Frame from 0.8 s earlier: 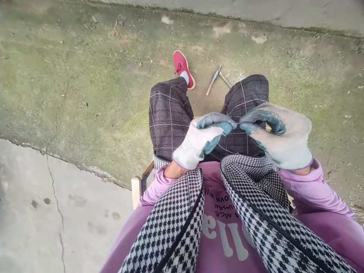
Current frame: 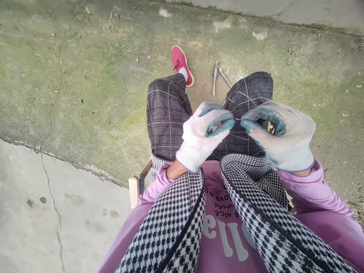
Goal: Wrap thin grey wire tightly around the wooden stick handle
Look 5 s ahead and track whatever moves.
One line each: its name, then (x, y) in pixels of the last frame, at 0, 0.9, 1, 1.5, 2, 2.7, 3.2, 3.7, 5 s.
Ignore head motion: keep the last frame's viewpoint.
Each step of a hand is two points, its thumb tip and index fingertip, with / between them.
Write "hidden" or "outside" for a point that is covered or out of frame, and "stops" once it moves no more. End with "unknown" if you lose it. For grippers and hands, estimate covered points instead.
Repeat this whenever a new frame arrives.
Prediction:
thin grey wire: (238, 120) (240, 118) (239, 120) (240, 123) (241, 118) (239, 123) (239, 126) (241, 125) (245, 120)
left hand: (231, 124)/(229, 117) (231, 123)/(231, 115) (234, 123)/(231, 118) (246, 127)/(236, 130) (225, 125)/(233, 119) (237, 121)/(229, 126) (242, 132)/(234, 133) (237, 130)/(233, 128) (241, 121)/(231, 128)
right hand: (243, 126)/(242, 124) (246, 124)/(245, 123) (243, 124)/(243, 123) (242, 126)/(242, 122) (248, 123)/(247, 122) (241, 126)/(239, 123) (242, 123)/(238, 123) (245, 125)/(245, 124) (253, 117)/(249, 112)

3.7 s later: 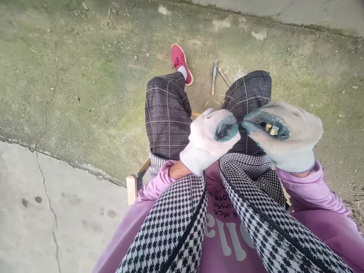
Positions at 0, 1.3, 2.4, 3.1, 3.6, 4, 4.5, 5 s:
thin grey wire: (240, 124) (244, 119) (237, 107) (226, 121) (210, 124) (219, 123) (223, 126) (222, 129)
left hand: (236, 129)/(231, 127) (240, 119)/(229, 127) (203, 124)/(198, 125) (194, 119)/(194, 125) (194, 123)/(201, 123) (199, 132)/(209, 118) (213, 134)/(218, 126) (223, 133)/(219, 129)
right hand: (243, 124)/(243, 123) (251, 117)/(248, 111) (277, 105)/(272, 102) (276, 111)/(271, 108) (221, 126)/(213, 125) (227, 124)/(223, 126) (227, 128)/(223, 126) (228, 132)/(225, 130)

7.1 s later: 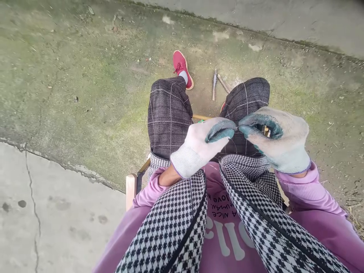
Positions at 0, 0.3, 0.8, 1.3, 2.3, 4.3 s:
thin grey wire: (237, 128) (237, 131) (233, 132) (233, 129) (238, 127) (225, 126)
left hand: (226, 134)/(233, 128) (227, 136)/(232, 134) (231, 133)/(228, 127) (225, 139)/(228, 134) (232, 133)/(235, 128) (221, 134)/(218, 134)
right hand: (240, 129)/(238, 129) (242, 128)/(239, 130) (240, 134)/(236, 132) (244, 127)/(240, 123) (251, 129)/(244, 126) (242, 127)/(231, 118)

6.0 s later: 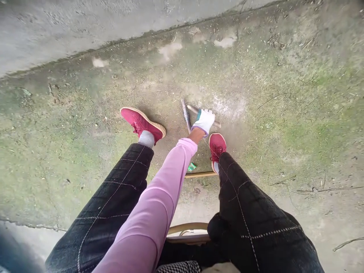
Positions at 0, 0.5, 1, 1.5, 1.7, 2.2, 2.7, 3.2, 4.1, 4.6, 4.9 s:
wooden stick handle: (204, 116) (198, 100) (187, 63) outside outside hidden outside outside outside outside outside

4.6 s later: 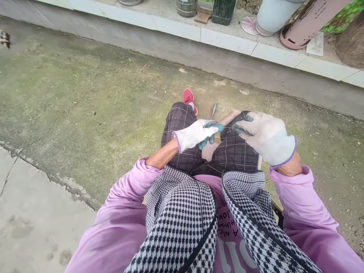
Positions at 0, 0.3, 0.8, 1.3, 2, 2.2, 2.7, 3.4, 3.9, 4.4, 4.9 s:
thin grey wire: (227, 127) (227, 127) (227, 128) (227, 130) (217, 130) (217, 131) (224, 139) (221, 137) (220, 142) (220, 136) (222, 138)
wooden stick handle: (213, 127) (211, 128) (213, 130) (212, 132) (209, 124) (207, 126) (214, 135) (212, 132) (212, 145) (212, 143) (213, 142)
left hand: (225, 127)/(216, 136) (223, 122)/(219, 134) (222, 132)/(215, 137) (219, 136)/(213, 139) (213, 127)/(208, 130) (210, 130)/(207, 126) (216, 143)/(214, 139) (215, 141)/(211, 139) (212, 151)/(213, 147) unknown
right hand: (240, 129)/(237, 131) (239, 130)/(236, 131) (237, 129)/(236, 131) (240, 129)/(236, 130) (224, 133)/(219, 136) (225, 136)/(222, 138) (221, 138)/(217, 140) (222, 135)/(220, 140) (222, 145)/(225, 148) (230, 141)/(228, 144) (232, 136)/(227, 138)

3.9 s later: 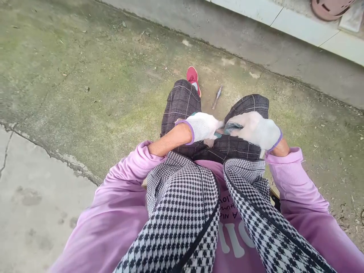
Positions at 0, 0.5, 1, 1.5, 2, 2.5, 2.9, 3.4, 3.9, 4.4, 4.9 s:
thin grey wire: (224, 127) (225, 122) (226, 123) (222, 121) (232, 125) (222, 116) (232, 131) (231, 119) (234, 121) (230, 107) (222, 116)
wooden stick handle: (215, 130) (216, 129) (216, 127) (213, 114) (222, 129) (213, 108) (221, 134) (223, 102) (220, 96) (213, 101) (203, 102)
right hand: (227, 131)/(229, 134) (235, 127)/(232, 131) (239, 121)/(233, 124) (227, 128)/(224, 130) (234, 128)/(236, 131) (227, 125)/(226, 128) (235, 130)/(234, 130) (231, 124)/(233, 127) (234, 126)/(236, 131) (237, 121)/(231, 113) (229, 126)/(227, 125)

